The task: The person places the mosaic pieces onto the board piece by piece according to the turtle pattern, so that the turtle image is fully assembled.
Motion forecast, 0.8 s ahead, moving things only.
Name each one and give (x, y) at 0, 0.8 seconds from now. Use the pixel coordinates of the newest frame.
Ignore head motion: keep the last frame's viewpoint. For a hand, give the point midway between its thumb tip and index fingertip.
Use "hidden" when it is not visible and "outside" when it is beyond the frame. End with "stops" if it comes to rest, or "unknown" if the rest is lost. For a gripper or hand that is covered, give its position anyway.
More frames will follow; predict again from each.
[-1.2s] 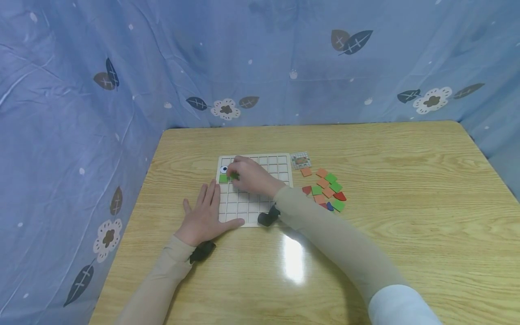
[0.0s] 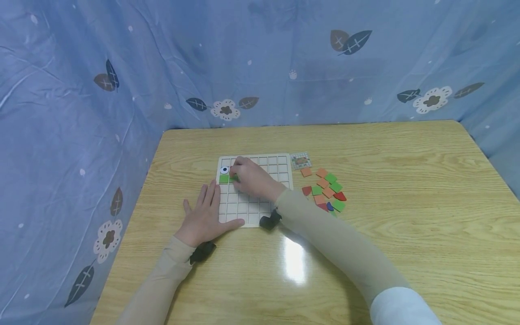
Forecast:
right hand: (233, 180) (266, 191)

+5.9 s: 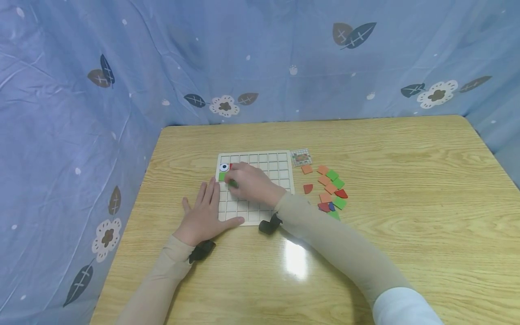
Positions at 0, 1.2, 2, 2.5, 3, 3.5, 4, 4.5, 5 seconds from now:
red quarter-circle tile: (308, 188) (308, 188) (308, 188) (308, 188) (308, 188) (308, 190) (306, 190) (304, 187) (278, 186)
right hand: (228, 186) (244, 190) (279, 193) (300, 190) (306, 190) (307, 192) (309, 195) (301, 190) (275, 190)

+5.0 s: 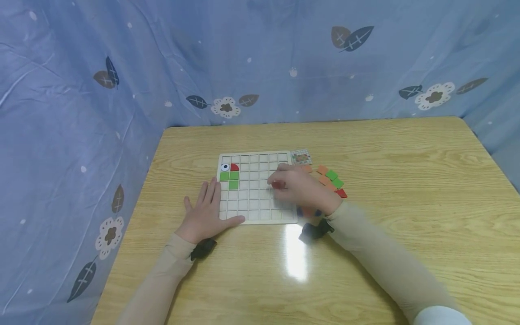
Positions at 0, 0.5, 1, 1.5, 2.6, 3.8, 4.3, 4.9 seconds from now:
red quarter-circle tile: (278, 185) (242, 188) (233, 193) stops
right hand: (275, 189) (239, 193) (230, 196) (230, 195) (229, 195) (273, 179) (297, 172) (305, 172)

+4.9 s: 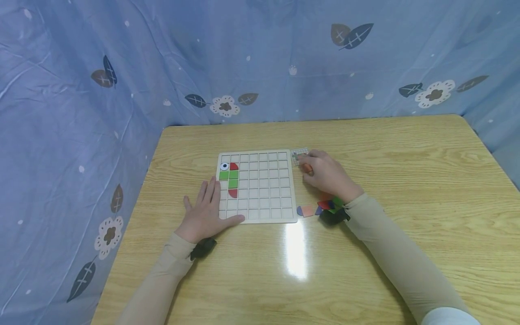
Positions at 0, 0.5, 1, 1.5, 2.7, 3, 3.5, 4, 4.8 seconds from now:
orange square tile: (308, 168) (306, 170) (302, 175) (282, 179) (244, 182) stops
right hand: (305, 171) (307, 173) (298, 178) (278, 183) (242, 189) (241, 187) (243, 188) (255, 189) (317, 172)

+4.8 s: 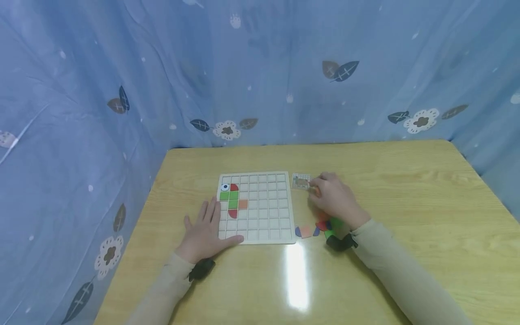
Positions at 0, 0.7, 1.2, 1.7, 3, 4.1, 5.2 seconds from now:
orange square tile: (319, 190) (319, 190) (318, 191) (304, 187) (244, 208) (243, 213) (242, 213)
right hand: (314, 193) (320, 196) (317, 195) (300, 190) (241, 211) (241, 217) (257, 211)

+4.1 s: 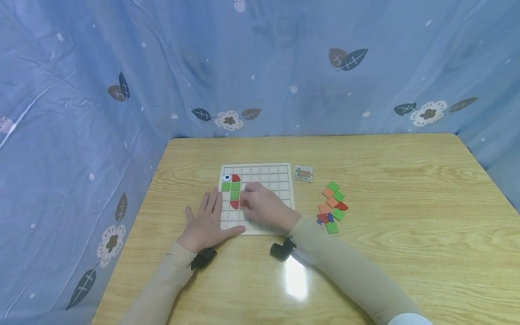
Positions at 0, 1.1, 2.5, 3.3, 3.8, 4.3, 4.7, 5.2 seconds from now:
orange square tile: (327, 192) (327, 192) (325, 193) (327, 192) (326, 192) (314, 193) (288, 193) (261, 193)
right hand: (243, 208) (258, 202) (324, 194) (329, 193) (326, 195) (312, 197) (285, 196) (259, 196)

